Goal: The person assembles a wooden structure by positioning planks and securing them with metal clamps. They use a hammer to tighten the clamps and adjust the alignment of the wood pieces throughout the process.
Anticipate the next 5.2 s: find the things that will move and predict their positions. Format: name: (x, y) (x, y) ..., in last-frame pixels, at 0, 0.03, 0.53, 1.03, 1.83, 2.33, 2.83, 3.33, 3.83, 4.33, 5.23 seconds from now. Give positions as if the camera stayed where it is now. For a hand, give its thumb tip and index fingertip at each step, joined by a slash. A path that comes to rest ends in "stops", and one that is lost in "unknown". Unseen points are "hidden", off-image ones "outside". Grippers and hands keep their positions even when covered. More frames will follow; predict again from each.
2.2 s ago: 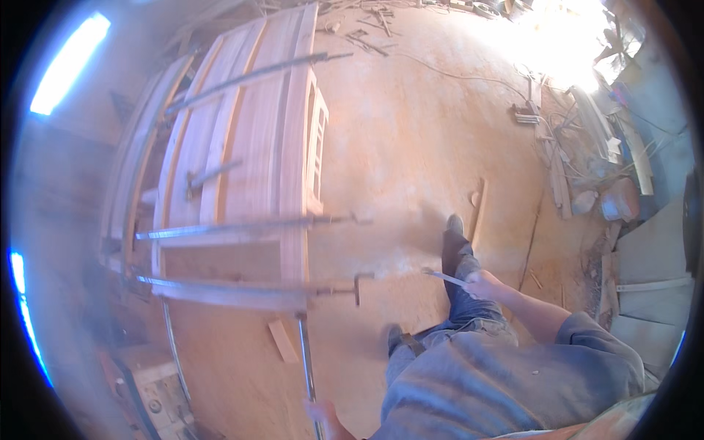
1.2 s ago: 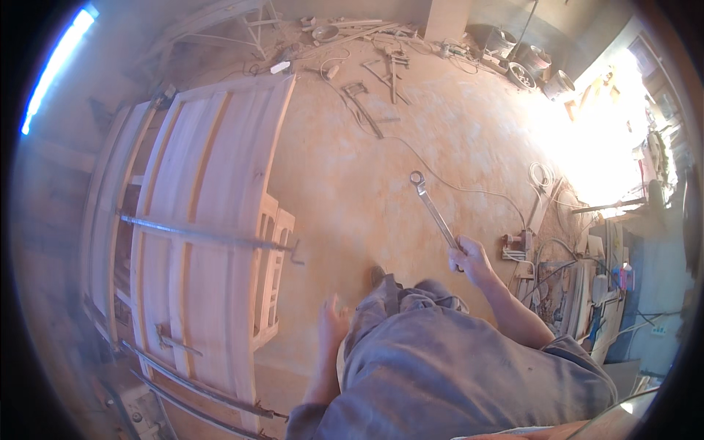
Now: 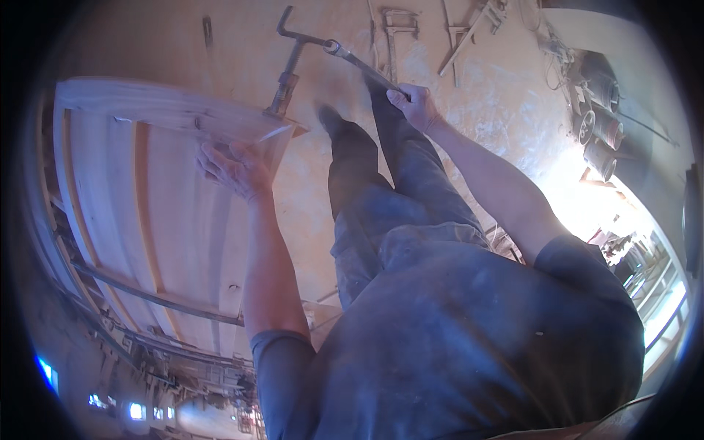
metal ring wrench: (368, 70) (367, 69) (360, 55) (318, 55) (362, 54) (301, 34) (264, 17) outside (353, 13) outside (359, 36)
long pipe clamp with crank handle: (286, 88) (286, 88) (286, 88) (285, 90) (224, 83) (122, 198) (274, 86) (284, 81) (277, 76) (250, 82) (297, 79)
left hand: (244, 139)/(207, 144) (242, 138)/(206, 144) (230, 144)/(200, 155) (230, 146)/(203, 159) (230, 150)/(205, 152) (232, 155)/(207, 154) (228, 162)/(201, 164) (228, 159)/(202, 161) (221, 160)/(196, 165) (225, 158)/(202, 158) (227, 158)/(201, 156)
right hand: (387, 96)/(397, 102) (385, 93)/(395, 98) (370, 58)/(377, 56) (317, 55)/(324, 53) (408, 88)/(392, 65) outside (175, 27)/(182, 20) outside (383, 4)/outside outside (376, 56)/(377, 56)

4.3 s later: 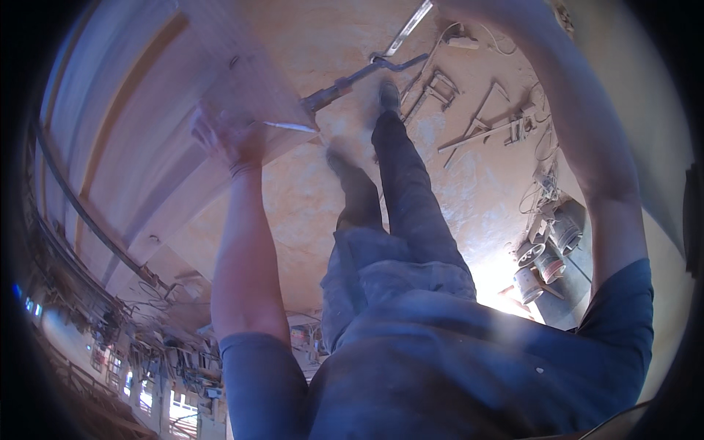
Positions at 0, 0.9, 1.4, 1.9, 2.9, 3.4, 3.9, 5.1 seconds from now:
metal ring wrench: (409, 27) (406, 85) (431, 76) (371, 40) (222, 259) (140, 203) (107, 276) (109, 280)
long pipe clamp with crank handle: (341, 86) (338, 91) (106, 321) stops
left hand: (225, 118)/(204, 103) (228, 120)/(206, 100) (224, 124)/(196, 109) (229, 129)/(209, 113) (266, 250)/(253, 244) (288, 323)/(291, 320) (276, 339)/(276, 338) (122, 317)/(123, 315)
right hand: outside (409, 111)/(409, 111) (413, 87)/(411, 93) (381, 78)/(372, 68) (252, 219)/(265, 219) (156, 176)/(164, 175) (119, 249)/(124, 250) (74, 212)/(76, 208)

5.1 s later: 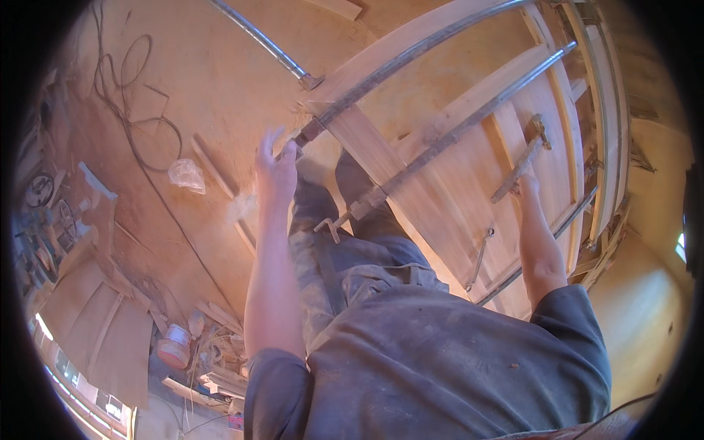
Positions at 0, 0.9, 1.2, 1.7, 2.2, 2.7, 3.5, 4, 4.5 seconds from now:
small sledge hammer: (525, 161) (443, 53) (305, 13) (295, 50) (286, 46) (276, 41) (280, 41) (282, 40) (413, 180)
pipe clamp with crank handle: (396, 63) (403, 75) (403, 79) (407, 79) (404, 60) (411, 69) (394, 66) (379, 80) (394, 72)
left hand: (286, 145)/(265, 127) (310, 120)/(304, 113) (310, 118)/(304, 108) (306, 118)/(298, 107) (303, 115)/(291, 106) (307, 116)/(290, 106) (300, 124)/(284, 109) (295, 127)/(283, 109) (278, 142)/(277, 131)
right hand: (519, 167)/(516, 170) (500, 103)/(507, 103) (414, 21)/(406, 6) (391, 24)/(384, 21) outside (369, 10)/(360, 9) (371, 2)/(361, 5) (387, 14)/(375, 8) (448, 224)/(459, 217)

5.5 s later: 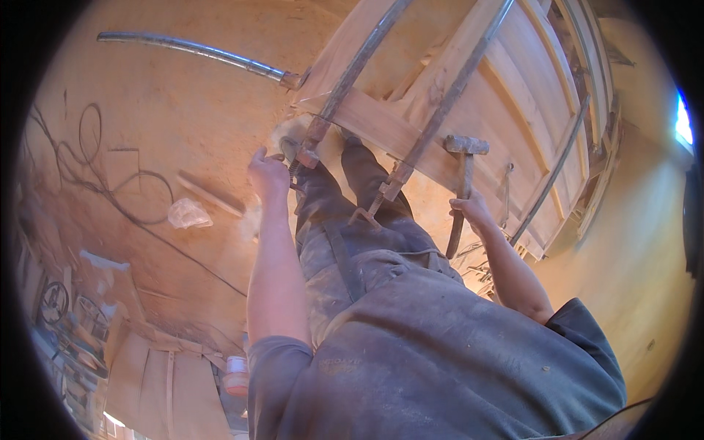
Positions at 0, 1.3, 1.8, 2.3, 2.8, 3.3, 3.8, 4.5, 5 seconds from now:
metal ring wrench: (507, 194) (507, 194) (507, 194) (507, 194) (507, 194) (507, 194) (507, 194) (493, 189) (481, 250)
pipe clamp with crank handle: (361, 57) (352, 58) (348, 67) (355, 68) (355, 68) (389, 3) outside stops
left hand: (268, 160)/(265, 150) (266, 150)/(261, 143) (269, 154)/(262, 146) (295, 110)/(286, 99) (265, 120)/(268, 111) (260, 175)/(245, 159) (336, 194)/(315, 183) (347, 206)/(338, 208) (427, 211)/(422, 210)
right hand: (450, 199)/(456, 194) (441, 215)/(447, 208) (435, 229)/(441, 225) (426, 234)/(435, 231) (425, 235)/(433, 228) (430, 242)/(435, 237) (485, 220)/(493, 213) (482, 187)/(479, 184) (463, 261)/(461, 257)

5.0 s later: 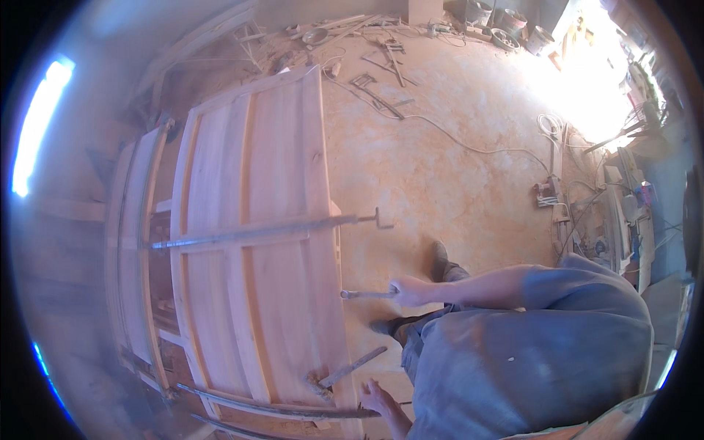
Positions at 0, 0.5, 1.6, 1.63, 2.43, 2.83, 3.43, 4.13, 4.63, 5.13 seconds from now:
metal ring wrench: (372, 295) (410, 189) (279, 159) (279, 159) (287, 142) stops
left hand: (374, 382)/(377, 383) (410, 207)/(411, 201) (273, 165)/(273, 173) (271, 164)/(274, 175) (332, 106)/(311, 111) (320, 114)/(302, 119) (327, 120)/(311, 120) (340, 121)/(319, 124) (339, 128)/(322, 129) (375, 139)/(367, 157)
right hand: (396, 299)/(394, 297) (440, 215)/(426, 206) (403, 87)/(401, 91) (399, 85)/(397, 90) (340, 60)/(338, 62) (348, 67)/(348, 71) (306, 69)/(305, 69) (330, 89)/(332, 89) (339, 66)/(333, 67) (328, 82)/(326, 80)

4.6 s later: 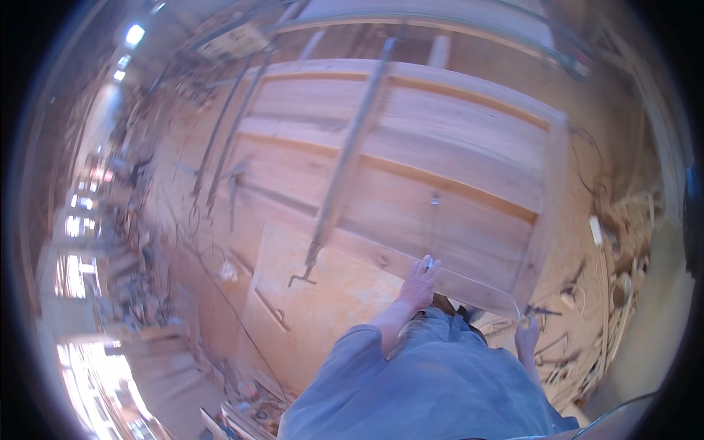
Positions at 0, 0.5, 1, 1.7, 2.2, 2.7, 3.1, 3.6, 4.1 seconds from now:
left hand: (430, 285)/(439, 267) (406, 312)/(395, 295) (304, 328)/(283, 309) unknown
right hand: (519, 321)/(526, 313) (524, 295)/(530, 293) (502, 369)/(505, 367) (446, 424)/(452, 420) (486, 419)/(488, 415) (582, 382)/(584, 379) (606, 357)/(606, 355) (614, 304)/(612, 302) (644, 173)/(642, 173)

